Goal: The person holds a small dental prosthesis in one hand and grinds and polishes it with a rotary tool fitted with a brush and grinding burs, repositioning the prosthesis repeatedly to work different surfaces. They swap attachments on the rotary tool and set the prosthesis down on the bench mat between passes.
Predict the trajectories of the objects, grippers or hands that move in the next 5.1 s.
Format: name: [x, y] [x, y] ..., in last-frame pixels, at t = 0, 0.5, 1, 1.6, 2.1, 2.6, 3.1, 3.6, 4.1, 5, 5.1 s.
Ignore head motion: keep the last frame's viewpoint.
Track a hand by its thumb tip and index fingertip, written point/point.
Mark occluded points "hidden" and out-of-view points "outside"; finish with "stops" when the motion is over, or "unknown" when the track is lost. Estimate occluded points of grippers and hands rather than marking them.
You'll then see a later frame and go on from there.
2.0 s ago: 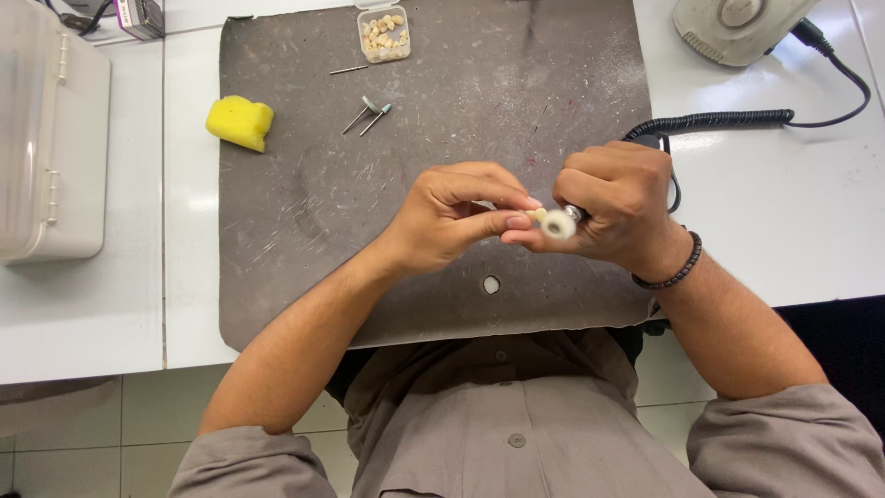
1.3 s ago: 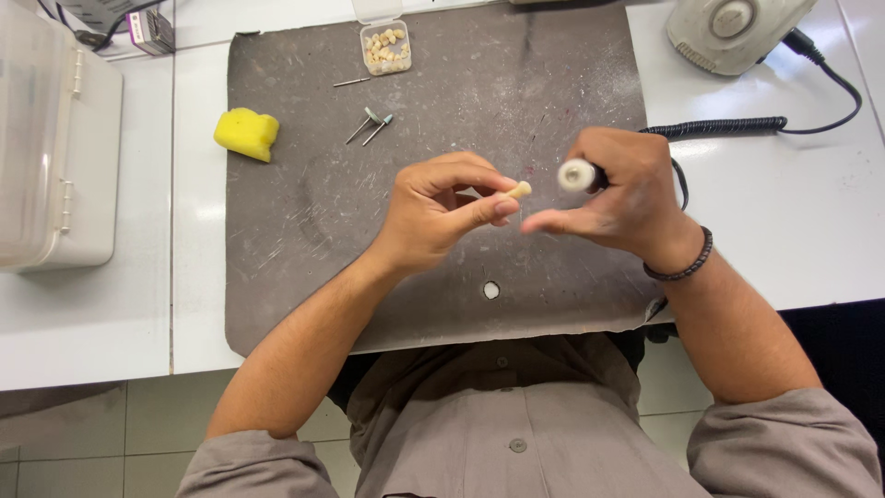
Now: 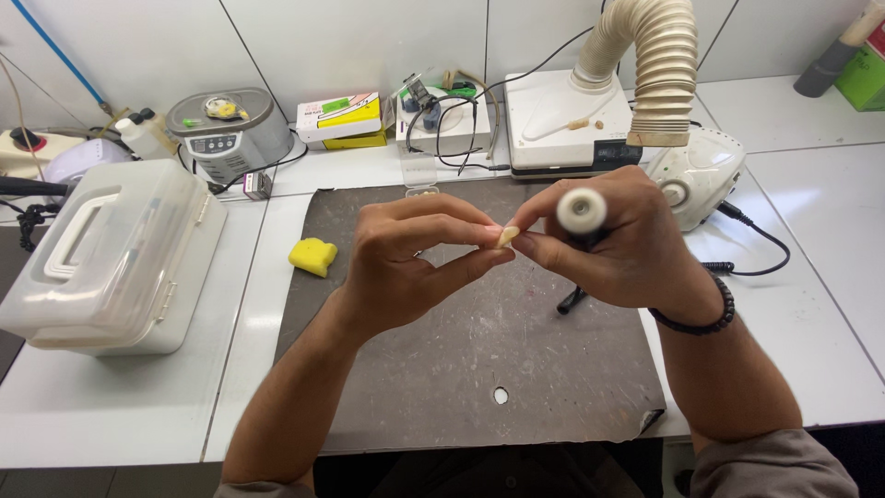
small ivory dental prosthesis: [507, 237] [467, 269] [474, 262] [484, 273] [484, 277] [491, 285] [497, 281] stops
rotary handpiece with white polishing brush: [584, 235] [525, 273] [536, 267] [540, 270] [546, 270] [542, 272] [560, 268] stops
left hand: [500, 260]/[500, 239] [472, 282]/[460, 281] [470, 274]/[472, 270] [485, 281]/[490, 268] [483, 285]/[487, 269] [487, 291]/[493, 278] stops
right hand: [521, 239]/[520, 233] [472, 318]/[522, 287] [477, 284]/[529, 275] [479, 290]/[527, 272] [486, 293]/[533, 278] [476, 309]/[528, 285] [481, 308]/[538, 287] stops

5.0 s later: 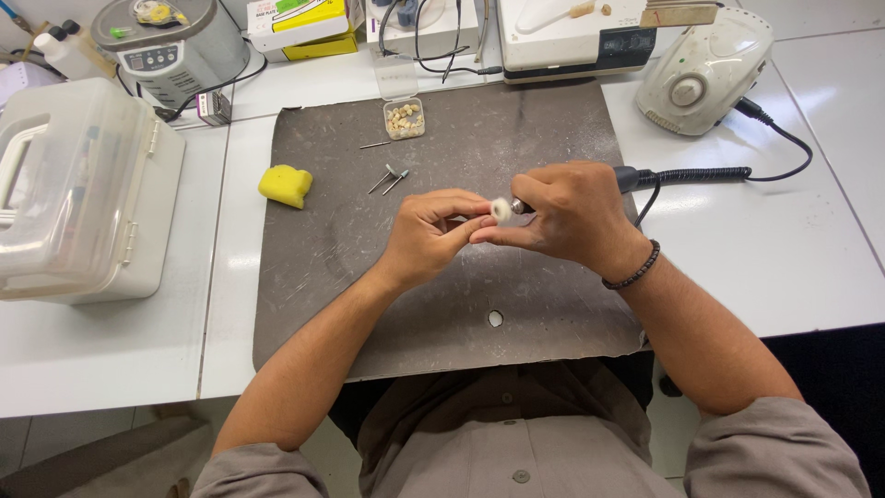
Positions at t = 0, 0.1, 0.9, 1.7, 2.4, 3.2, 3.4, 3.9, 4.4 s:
small ivory dental prosthesis: [492, 210] [493, 211] [481, 200] [481, 195] [489, 208] [482, 213] [485, 200] [479, 190] [482, 191]
rotary handpiece with white polishing brush: [561, 194] [562, 193] [545, 206] [552, 199] [558, 184] [558, 192] [548, 196] [547, 205] [550, 206]
left hand: [488, 223]/[494, 213] [488, 223]/[494, 214] [466, 193]/[487, 185] [472, 206]/[486, 183] [477, 213]/[487, 197] [482, 219]/[486, 205] [473, 207]/[479, 188] [473, 202]/[477, 177] [476, 207]/[478, 192]
right hand: [474, 243]/[541, 214] [477, 244]/[542, 214] [491, 211]/[487, 183] [493, 210]/[497, 193] [482, 222]/[541, 202] [473, 230]/[538, 216] [481, 218]/[523, 204] [490, 208]/[491, 186] [491, 200]/[494, 185]

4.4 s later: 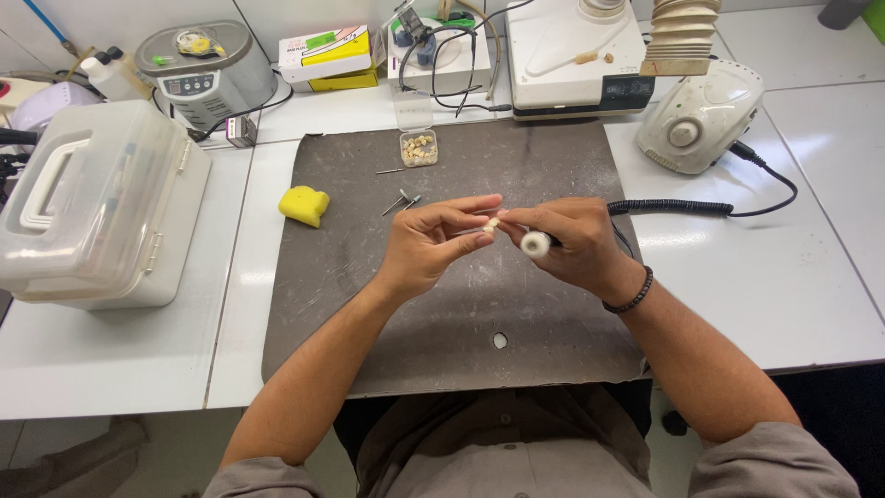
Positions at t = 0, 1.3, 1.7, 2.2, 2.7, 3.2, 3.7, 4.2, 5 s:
rotary handpiece with white polishing brush: [555, 241] [550, 236] [552, 244] [548, 249] [547, 252] [547, 249] [548, 241] [555, 217] [566, 222]
right hand: [499, 233]/[502, 219] [498, 231]/[503, 211] [498, 239]/[501, 218] [496, 241]/[498, 222] [495, 247]/[499, 229] [493, 245]/[497, 226] [498, 236]/[500, 218] [494, 252]/[551, 233] [488, 252]/[544, 239]

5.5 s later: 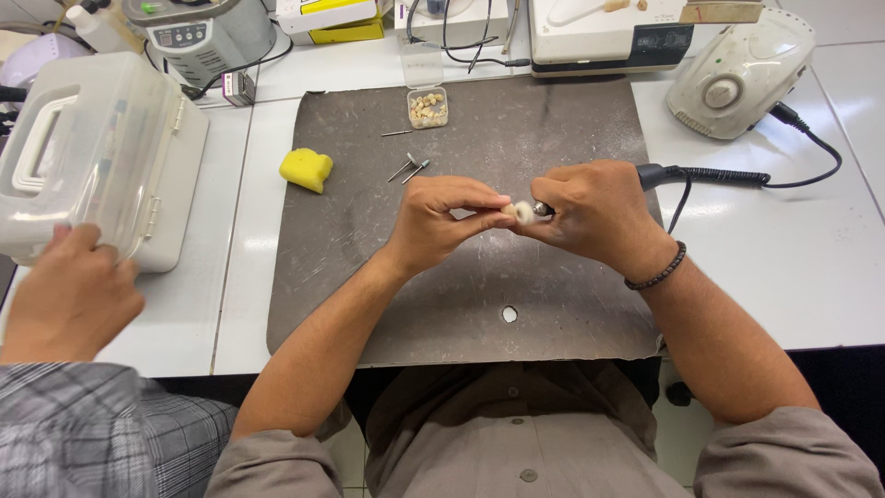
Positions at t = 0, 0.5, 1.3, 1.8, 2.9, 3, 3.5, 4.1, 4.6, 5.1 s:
small ivory dental prosthesis: [509, 210] [506, 192] [526, 219] [527, 220] [523, 172] [522, 172] [520, 177] [527, 199] stops
rotary handpiece with white polishing brush: [588, 194] [565, 207] [567, 219] [569, 215] [580, 186] [581, 186] [577, 191] [571, 196] stops
green-tipped grinding bur: [416, 172] [416, 172] [416, 172] [416, 172] [416, 172] [416, 172] [423, 174] [431, 176] [380, 164] [263, 205]
left hand: [506, 220]/[509, 203] [502, 204]/[504, 185] [522, 227]/[528, 213] [524, 230]/[517, 228] [450, 207]/[422, 163] [451, 207]/[424, 164] [488, 218]/[481, 155] [437, 183]/[436, 171] [383, 163]/[373, 162] [265, 197]/[242, 186]
right hand: [505, 229]/[560, 215] [512, 211]/[514, 192] [530, 230]/[551, 229] [532, 235]/[564, 231] [532, 190]/[535, 169] [531, 188]/[535, 169] [530, 191]/[532, 172] [539, 211]/[550, 200] [534, 210]/[537, 199] [534, 209]/[538, 197]

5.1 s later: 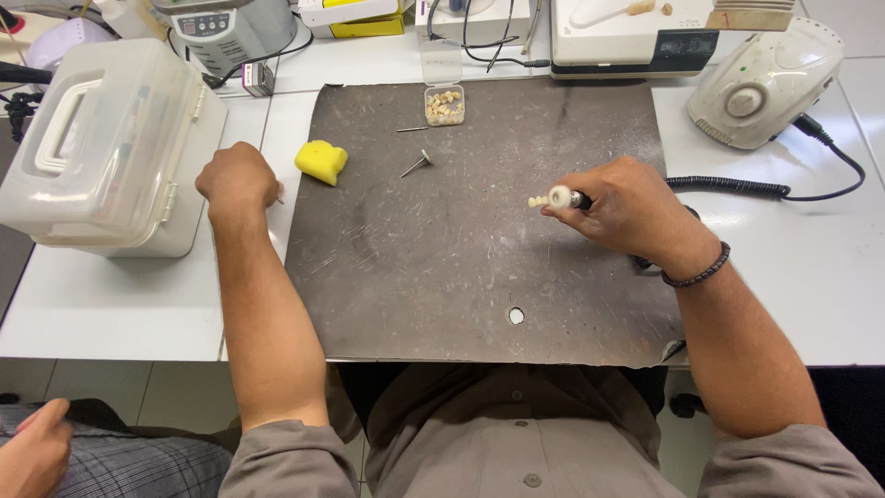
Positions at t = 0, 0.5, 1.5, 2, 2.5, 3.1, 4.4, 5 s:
small ivory dental prosthesis: [538, 201] [530, 184] [522, 197] [520, 198] [512, 184] [516, 191] stops
green-tipped grinding bur: [277, 198] [239, 276] [239, 276] [239, 276] hidden hidden hidden hidden
left hand: [279, 190]/[257, 178] [512, 208]/[521, 173] [514, 207]/[519, 197] [511, 205]/[516, 197] [504, 194]/[509, 186] [511, 201]/[519, 192] [505, 193]/[512, 192] [408, 131]/[406, 130]
right hand: [547, 214]/[551, 201] [535, 202]/[540, 181] [524, 214]/[568, 212] [518, 215]/[566, 211] [521, 209]/[523, 188] [528, 206]/[531, 191] [532, 212]/[525, 195] [537, 203]/[528, 187]

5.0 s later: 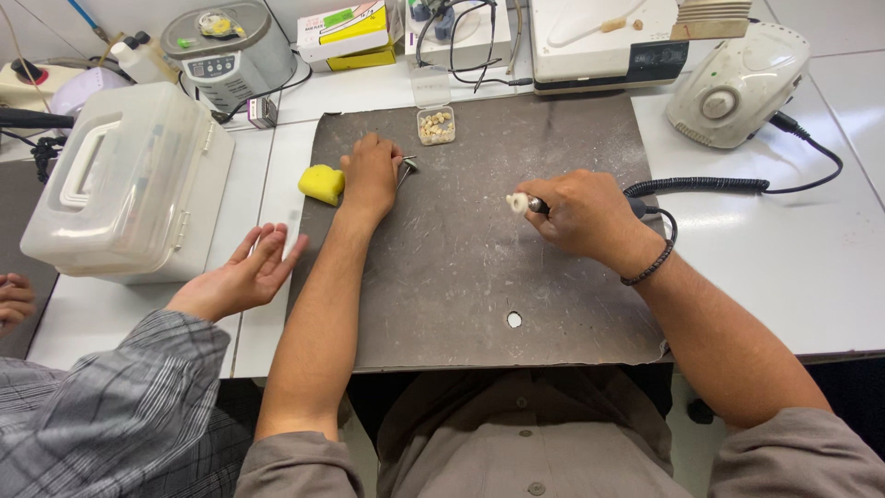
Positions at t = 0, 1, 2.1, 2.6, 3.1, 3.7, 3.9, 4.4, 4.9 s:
rotary handpiece with white polishing brush: [560, 208] [555, 204] [554, 203] [554, 200] [555, 205] [550, 212] [552, 207] [585, 195] [584, 202]
thin straight metal bur: hidden [375, 134] [256, 84] [255, 82] [385, 161] stops
left hand: [402, 150]/[400, 149] [371, 138]/[370, 127] [266, 86]/[281, 77] [269, 93]/[282, 82] [376, 154]/[376, 151] [498, 214]/[504, 195] [495, 209]/[501, 194] [503, 221]/[507, 207] [505, 225]/[509, 214]
right hand: [526, 210]/[517, 196] [530, 207]/[524, 196] [529, 208]/[522, 194] [529, 204]/[520, 191] [526, 207]/[522, 196] [511, 211]/[510, 197] [513, 209]/[513, 194] [508, 222]/[559, 209] [509, 231]/[559, 215]

